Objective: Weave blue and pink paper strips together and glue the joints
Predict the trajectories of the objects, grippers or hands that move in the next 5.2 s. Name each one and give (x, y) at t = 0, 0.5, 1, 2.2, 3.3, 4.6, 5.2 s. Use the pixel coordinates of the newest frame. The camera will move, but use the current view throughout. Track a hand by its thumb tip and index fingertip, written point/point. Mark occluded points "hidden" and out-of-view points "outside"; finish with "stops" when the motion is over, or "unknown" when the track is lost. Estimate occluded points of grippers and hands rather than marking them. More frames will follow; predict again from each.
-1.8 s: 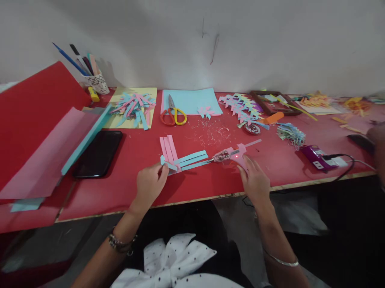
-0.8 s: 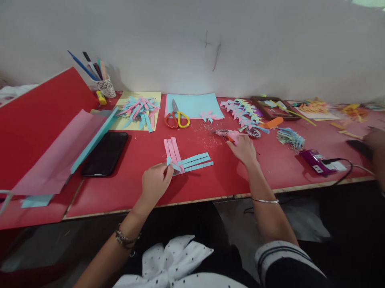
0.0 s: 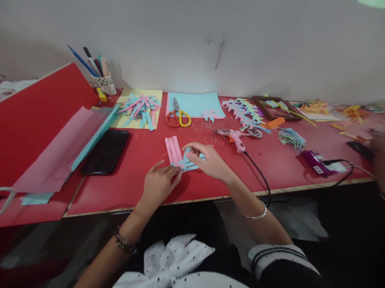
left hand: (179, 170)/(180, 170) (177, 174)/(181, 172) (177, 174)/(181, 173) (178, 175)/(181, 173) (169, 175)/(174, 172) (179, 173)/(180, 160) (185, 165)/(182, 160)
right hand: (185, 154)/(181, 153) (202, 156)/(198, 157) (211, 158)/(205, 160) (210, 159)/(208, 162) (206, 171)/(202, 166) (192, 167)/(189, 163) (196, 153)/(191, 156)

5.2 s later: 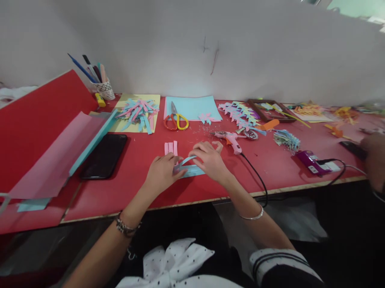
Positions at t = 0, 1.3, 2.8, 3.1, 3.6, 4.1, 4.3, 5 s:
pink hot glue gun: (230, 138) (220, 146) (204, 159) (210, 159) (221, 157) (230, 155) (232, 156) (236, 149)
left hand: (183, 168)/(180, 162) (166, 160)/(171, 171) (165, 162)/(171, 175) (165, 162)/(171, 174) (165, 162)/(171, 174) (165, 161)/(171, 174) (165, 162)/(171, 173) (170, 163)/(169, 173)
right hand: (194, 156)/(189, 159) (218, 160)/(225, 151) (210, 169)/(211, 161) (216, 168)/(217, 161) (227, 167)/(226, 159) (235, 166)/(235, 159) (238, 166)/(237, 159) (225, 154)/(231, 144)

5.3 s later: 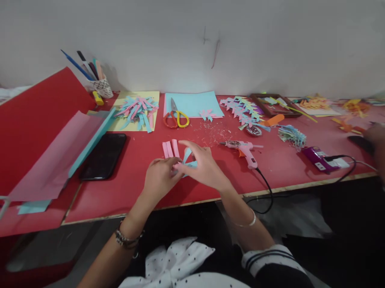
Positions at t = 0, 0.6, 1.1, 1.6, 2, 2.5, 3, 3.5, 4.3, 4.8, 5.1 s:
woven blue and pink paper strips: (177, 164) (179, 167) (179, 168) (178, 168) (179, 169) (179, 169) (175, 171) (168, 171) stops
left hand: (183, 167)/(180, 165) (174, 173)/(177, 171) (175, 173)/(176, 171) (173, 174)/(176, 171) (175, 174)/(176, 172) (175, 174)/(176, 173) (169, 174)/(168, 166) (162, 164)/(167, 159) (167, 168)/(171, 159) (172, 176)/(169, 159) (172, 177)/(169, 159)
right hand: (179, 162)/(179, 144) (203, 156)/(198, 155) (206, 158)/(198, 157) (179, 185)/(179, 170) (193, 178)/(194, 165) (206, 170)/(206, 161) (227, 164)/(224, 157) (187, 175)/(178, 167) (183, 172)/(179, 161) (175, 163)/(170, 151) unknown

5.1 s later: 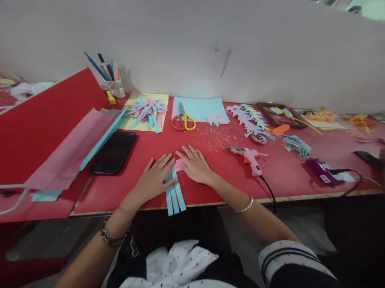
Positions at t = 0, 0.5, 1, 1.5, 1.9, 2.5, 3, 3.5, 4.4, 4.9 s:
pink hot glue gun: (249, 155) (249, 155) (249, 155) (249, 155) (249, 155) (249, 155) (248, 153) (225, 159) (245, 153) (245, 153)
left hand: (177, 178)/(175, 160) (172, 185)/(177, 173) (177, 173)/(178, 161) (181, 172)/(180, 153) (185, 170)/(178, 164) (178, 161)/(171, 167) (169, 161)/(167, 171) (174, 164)/(171, 170) (175, 167)/(178, 163) (180, 169)/(181, 166)

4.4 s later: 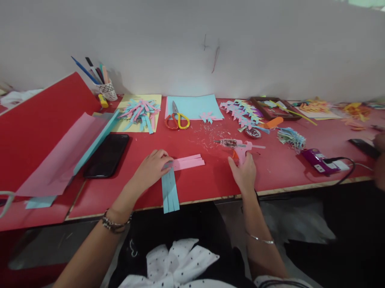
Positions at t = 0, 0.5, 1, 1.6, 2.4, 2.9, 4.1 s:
pink hot glue gun: (239, 147) (239, 148) (239, 148) (239, 148) (198, 156) (194, 157) (211, 156)
left hand: (170, 166)/(173, 162) (175, 168)/(176, 164) (174, 167)/(176, 165) (171, 157)/(170, 165) (163, 155)/(171, 162) stops
right hand: (230, 156)/(241, 152) (229, 157)/(240, 152) (229, 157)/(240, 152) (229, 157)/(240, 152) (198, 167)/(203, 157) (198, 167)/(200, 157) (217, 165)/(215, 157)

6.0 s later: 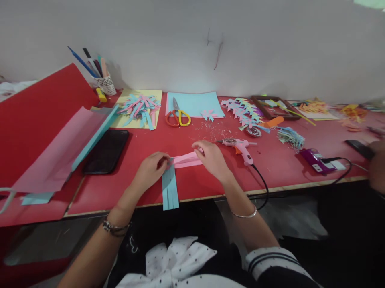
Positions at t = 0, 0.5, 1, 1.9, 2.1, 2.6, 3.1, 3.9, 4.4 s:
woven blue and pink paper strips: (170, 166) (171, 166) (171, 166) (171, 166) (170, 166) (170, 164) (171, 167) (178, 170) (177, 165)
left hand: (166, 161)/(170, 161) (166, 162)/(170, 161) (167, 162)/(170, 161) (167, 161)/(170, 161) (166, 161)/(170, 161) (168, 160)/(169, 157) (165, 161)/(169, 157) (179, 164)/(180, 163) (175, 163)/(179, 153)
right hand: (196, 150)/(191, 148) (198, 156)/(193, 154) (179, 171)/(178, 159) (186, 168)/(187, 154) (180, 170)/(181, 161) (209, 166)/(209, 160) (211, 165)/(210, 161) (191, 161)/(190, 164) (186, 158)/(183, 152)

